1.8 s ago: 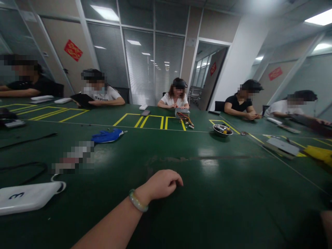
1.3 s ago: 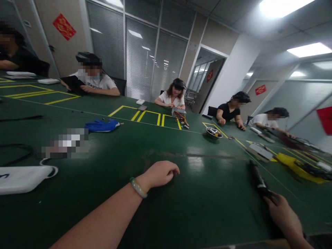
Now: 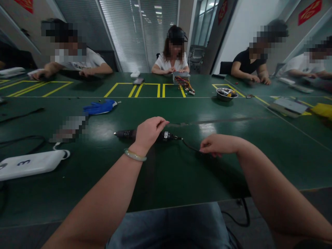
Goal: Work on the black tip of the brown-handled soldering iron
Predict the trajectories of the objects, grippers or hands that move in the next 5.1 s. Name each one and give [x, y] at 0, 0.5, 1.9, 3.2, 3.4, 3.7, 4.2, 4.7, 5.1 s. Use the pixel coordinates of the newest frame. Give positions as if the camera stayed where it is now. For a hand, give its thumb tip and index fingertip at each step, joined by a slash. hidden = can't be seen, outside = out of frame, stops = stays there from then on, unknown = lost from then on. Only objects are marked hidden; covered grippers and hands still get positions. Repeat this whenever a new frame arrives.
left hand: [168, 122]/[166, 124] [175, 144]/[175, 140] stops
right hand: [199, 152]/[202, 155] [194, 151]/[192, 144] [184, 146]/[185, 142] [179, 144]/[181, 143] stops

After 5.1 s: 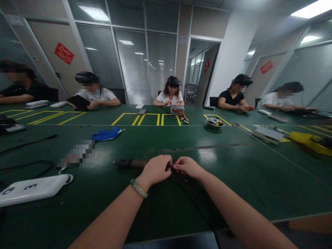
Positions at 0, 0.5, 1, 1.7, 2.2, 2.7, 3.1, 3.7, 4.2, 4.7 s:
right hand: [173, 167]/[176, 167] [176, 167]/[177, 170] [178, 167]/[179, 169] [174, 167]/[173, 169] [174, 167]/[173, 167] [175, 166]/[174, 167] [175, 165]/[175, 166] [175, 166]/[174, 167] [175, 171]/[175, 168] [176, 170]/[178, 174]

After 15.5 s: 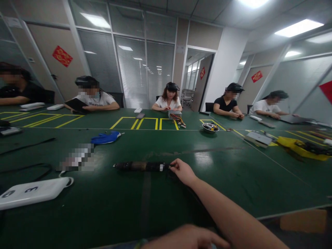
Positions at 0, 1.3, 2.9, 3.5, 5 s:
brown-handled corded soldering iron: [143, 167] [239, 155] hidden [237, 154] [135, 165]
left hand: outside/[217, 237] [155, 158]/[158, 157] [150, 154]/[152, 154] [153, 155]/[156, 155] [157, 172]/[159, 162]
right hand: [172, 168]/[172, 165] [263, 169]/[264, 172] unknown

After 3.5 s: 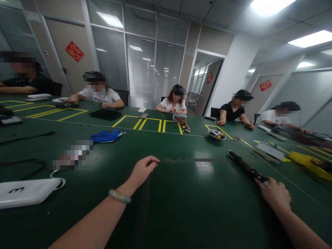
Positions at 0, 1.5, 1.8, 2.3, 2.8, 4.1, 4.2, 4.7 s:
brown-handled corded soldering iron: [246, 168] [134, 172] stops
left hand: [156, 162]/[158, 162] [158, 182]/[161, 170] [160, 179]/[163, 171] [161, 178]/[164, 171] stops
right hand: [258, 178]/[265, 178] [169, 194]/[172, 200] [166, 194]/[169, 197] [165, 182]/[169, 187] [167, 190]/[169, 190] [170, 177]/[170, 177] stops

